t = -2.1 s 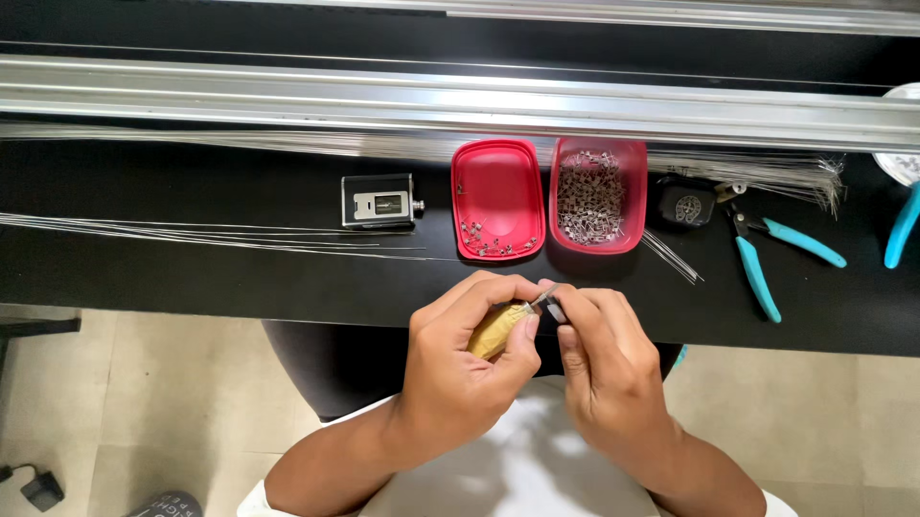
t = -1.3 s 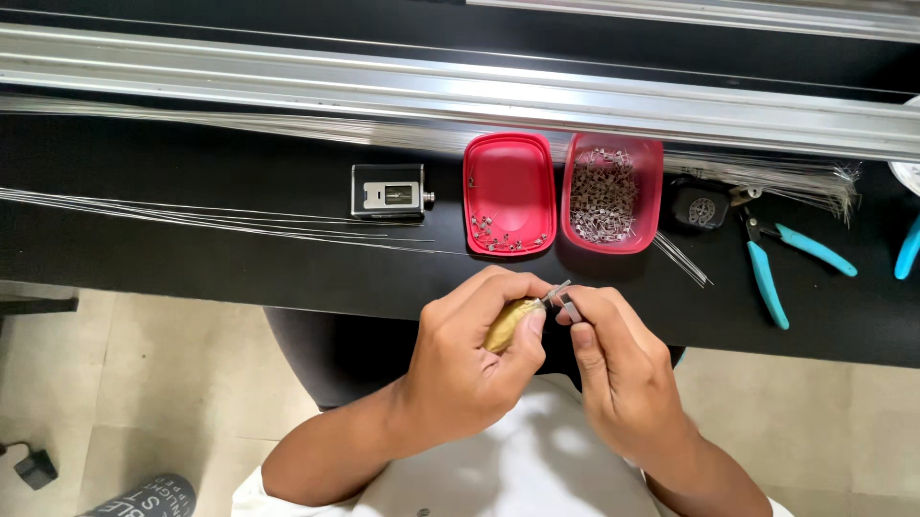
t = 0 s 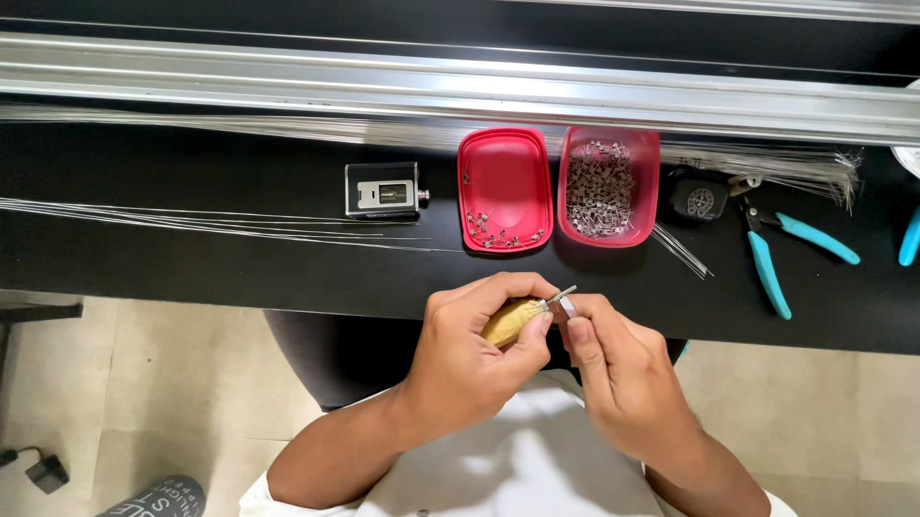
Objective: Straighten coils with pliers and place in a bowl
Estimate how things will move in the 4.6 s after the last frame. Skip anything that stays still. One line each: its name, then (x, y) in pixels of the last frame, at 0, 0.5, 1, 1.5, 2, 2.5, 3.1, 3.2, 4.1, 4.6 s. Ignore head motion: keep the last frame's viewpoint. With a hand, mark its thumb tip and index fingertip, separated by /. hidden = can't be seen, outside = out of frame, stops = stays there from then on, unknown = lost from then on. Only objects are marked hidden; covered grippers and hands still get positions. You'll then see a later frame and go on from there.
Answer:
yellow-handled coiling rod: (516, 319) (546, 253) (473, 214) (510, 284) (513, 323) (499, 328) (504, 329) (539, 311) (505, 332) (504, 330)
flat-nose pliers with dark handles: (569, 310) (650, 310) (639, 321) (629, 293) (626, 294) (602, 311) (562, 319) stops
small wire coil: hidden hidden hidden (572, 281) (576, 296) (546, 303) stops
left hand: (540, 320)/(551, 300) (558, 257)/(583, 183) (483, 221)/(476, 218) (559, 278)/(558, 282) (539, 321)/(563, 299) (528, 322)/(542, 301) (524, 326)/(540, 301) (515, 314)/(541, 297) (530, 329)/(543, 307) (530, 330)/(545, 310)
right hand: (579, 323)/(556, 319) (664, 312)/(625, 311) (638, 333)/(612, 323) (577, 300)/(579, 281) (588, 300)/(581, 291) (595, 331)/(577, 296) (575, 336)/(552, 309) (576, 333)/(549, 325) (569, 335)/(546, 324) (571, 333)/(546, 335)

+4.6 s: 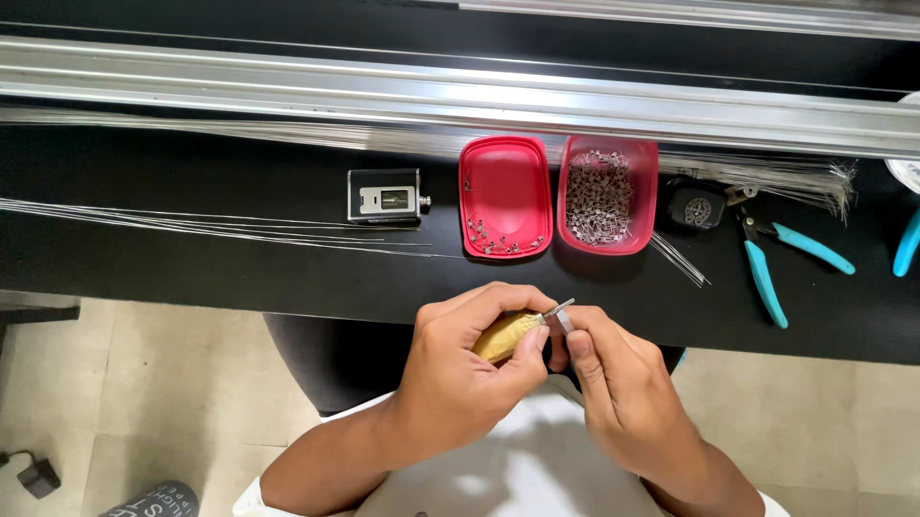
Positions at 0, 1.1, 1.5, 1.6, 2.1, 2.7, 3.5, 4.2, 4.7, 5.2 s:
yellow-handled coiling rod: (510, 333) (497, 241) (474, 215) (464, 215) (511, 314) (500, 326) (500, 327) (495, 336) (494, 336) (500, 306)
flat-nose pliers with dark handles: (565, 325) (617, 334) (609, 326) (619, 313) (643, 297) (606, 294) (555, 325) (544, 324) (552, 327) (597, 312)
small wire coil: hidden hidden hidden hidden (585, 292) (549, 303) (532, 303) (533, 316) (535, 316) (538, 292)
left hand: (536, 333)/(552, 314) (489, 252)/(476, 254) (494, 217)/(499, 218) (505, 214)/(504, 225) (556, 311)/(562, 272) (531, 318)/(544, 297) (512, 320)/(518, 298) (520, 332)/(533, 310) (521, 336)/(536, 316) (527, 306)/(536, 290)
right hand: (575, 336)/(551, 339) (633, 330)/(591, 339) (620, 327)/(584, 333) (597, 319)/(587, 320) (600, 292)/(590, 289) (568, 324)/(599, 243) (566, 341)/(541, 318) (554, 337)/(543, 351) (564, 339)/(536, 340) (612, 313)/(577, 326)

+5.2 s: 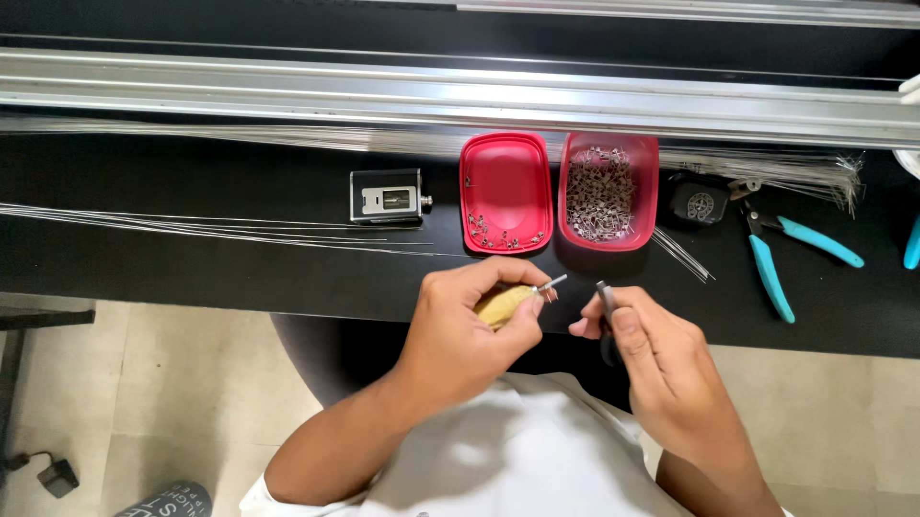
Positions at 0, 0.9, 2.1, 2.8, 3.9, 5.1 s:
yellow-handled coiling rod: (509, 303) (502, 233) (518, 335) (515, 329) stops
flat-nose pliers with dark handles: (607, 309) (627, 319) (666, 308) (609, 320) (568, 322) (565, 316)
small wire coil: hidden hidden (597, 306) (557, 303) stops
left hand: (536, 303)/(544, 287) (496, 247)/(482, 245) (548, 333)/(572, 298) (539, 321)/(552, 300) (538, 321)/(550, 298) (539, 326)/(558, 310)
right hand: (622, 309)/(586, 323) (637, 321)/(603, 330) (609, 308)/(608, 299) (584, 348)/(580, 289) (580, 338)/(552, 317) (579, 330)/(557, 339)

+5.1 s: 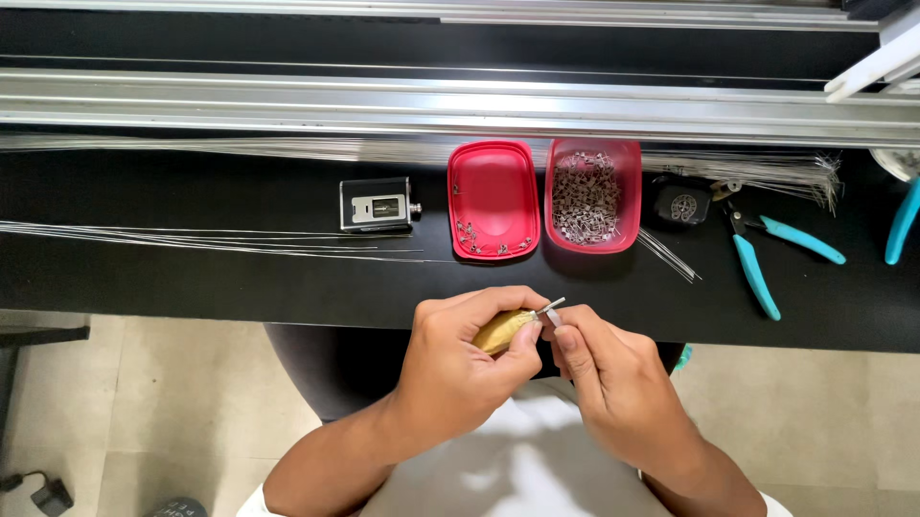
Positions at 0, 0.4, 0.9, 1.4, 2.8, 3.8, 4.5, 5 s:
yellow-handled coiling rod: (506, 329) (501, 241) (492, 245) (501, 316) (508, 332) (491, 337) (491, 342) (495, 325)
flat-nose pliers with dark handles: (555, 320) (579, 325) (584, 326) (627, 304) (597, 311) (545, 328) (542, 326) (552, 317)
small wire coil: hidden hidden hidden (563, 302) (546, 306) (526, 309) (531, 316) (533, 306)
left hand: (528, 330)/(546, 314) (519, 239)/(557, 193) (487, 253)/(476, 258) (550, 311)/(548, 305) (523, 325)/(536, 304) (508, 324)/(514, 305) (514, 338)/(523, 314) (519, 324)/(532, 309)
right hand: (568, 333)/(547, 343) (591, 328)/(562, 341) (587, 335)/(567, 343) (573, 311)/(572, 301) (564, 356)/(572, 271) (554, 345)/(529, 316) (555, 341)/(536, 347) (564, 330)/(540, 336)

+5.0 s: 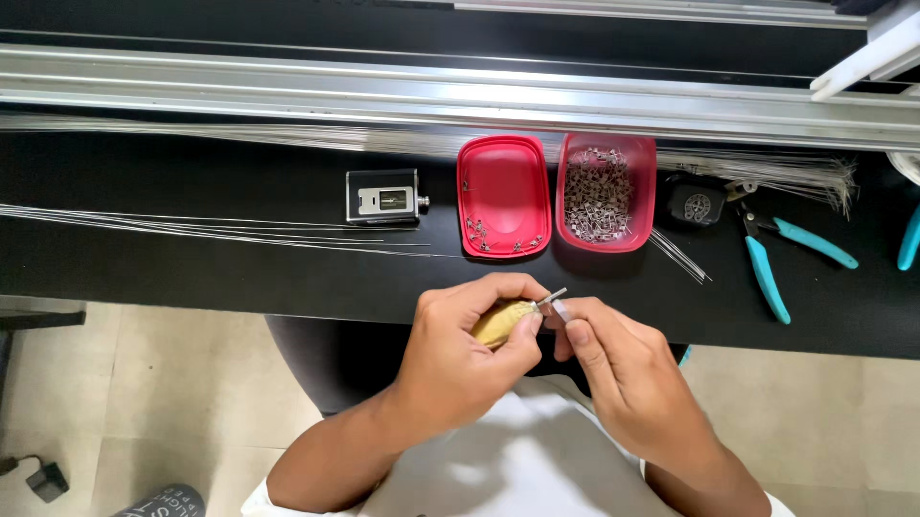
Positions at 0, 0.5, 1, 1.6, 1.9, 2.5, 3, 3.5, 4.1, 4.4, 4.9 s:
yellow-handled coiling rod: (506, 320) (505, 237) (520, 234) (471, 221) (494, 301) (512, 343) (512, 337) (516, 335) (561, 300) (507, 329) (509, 334)
flat-nose pliers with dark handles: (562, 313) (623, 309) (616, 304) (620, 289) (616, 276) (654, 305) (629, 305) (584, 318) (566, 316) (567, 318) (558, 319)
small wire coil: hidden hidden hidden hidden (560, 292) (598, 306) (575, 314) (553, 309) (546, 304) (543, 301) (547, 307)
left hand: (530, 319)/(544, 305) (504, 246)/(492, 251) (520, 240)/(503, 247) (516, 219)/(519, 221) (557, 291)/(556, 294) (552, 344)/(579, 308) (549, 340)/(572, 312) (537, 324)/(550, 303) (531, 329)/(548, 300) (520, 323)/(530, 295) (532, 329)/(546, 309)
right hand: (575, 327)/(549, 333) (634, 316)/(599, 316) (623, 316)/(594, 315) (584, 295)/(582, 289) (577, 289)/(571, 278) (607, 315)/(604, 300) (582, 320)/(585, 303) (595, 335)/(564, 306) (575, 334)/(559, 312) (576, 337)/(553, 310) (571, 335)/(549, 331)

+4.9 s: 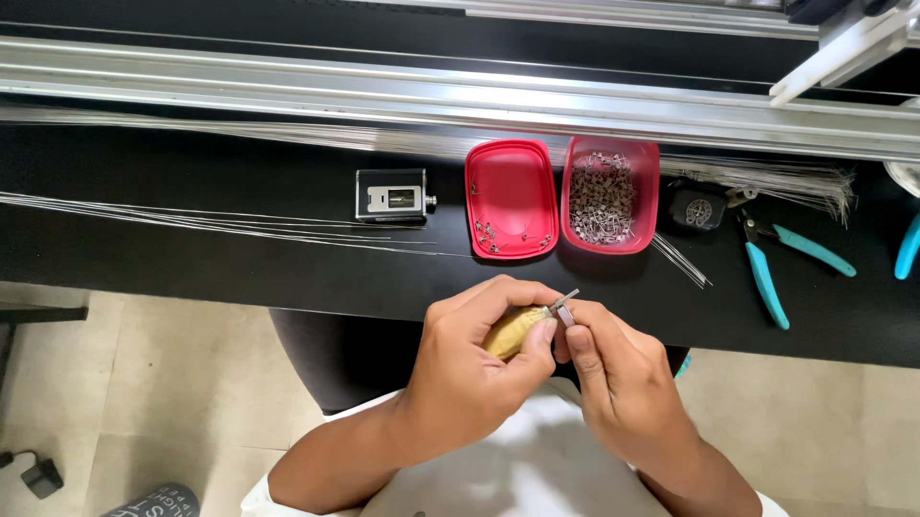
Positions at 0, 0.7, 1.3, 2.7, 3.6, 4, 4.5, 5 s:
yellow-handled coiling rod: (519, 329) (521, 333) (530, 273) (543, 332) (527, 325) (553, 312) (522, 330) (525, 330)
flat-nose pliers with dark handles: (566, 317) (573, 319) (631, 305) (675, 319) (577, 310) (575, 311) (565, 322) (569, 320)
small wire coil: (556, 304) (560, 312) (567, 267) hidden hidden hidden hidden hidden
small wire coil: hidden hidden hidden (610, 301) (560, 304) (561, 306) stops
left hand: (542, 325)/(556, 305) (544, 332)/(557, 311) (552, 278)/(567, 269) (580, 331)/(603, 294) (539, 314)/(556, 292) (533, 314)/(561, 302) (542, 324)/(554, 304) (547, 329)/(561, 308)
right hand: (578, 332)/(557, 329) (585, 332)/(561, 348) (645, 304)/(611, 319) (616, 310)/(623, 299) (585, 329)/(566, 303) (587, 327)/(565, 325) (578, 338)/(561, 326) (578, 337)/(565, 343)

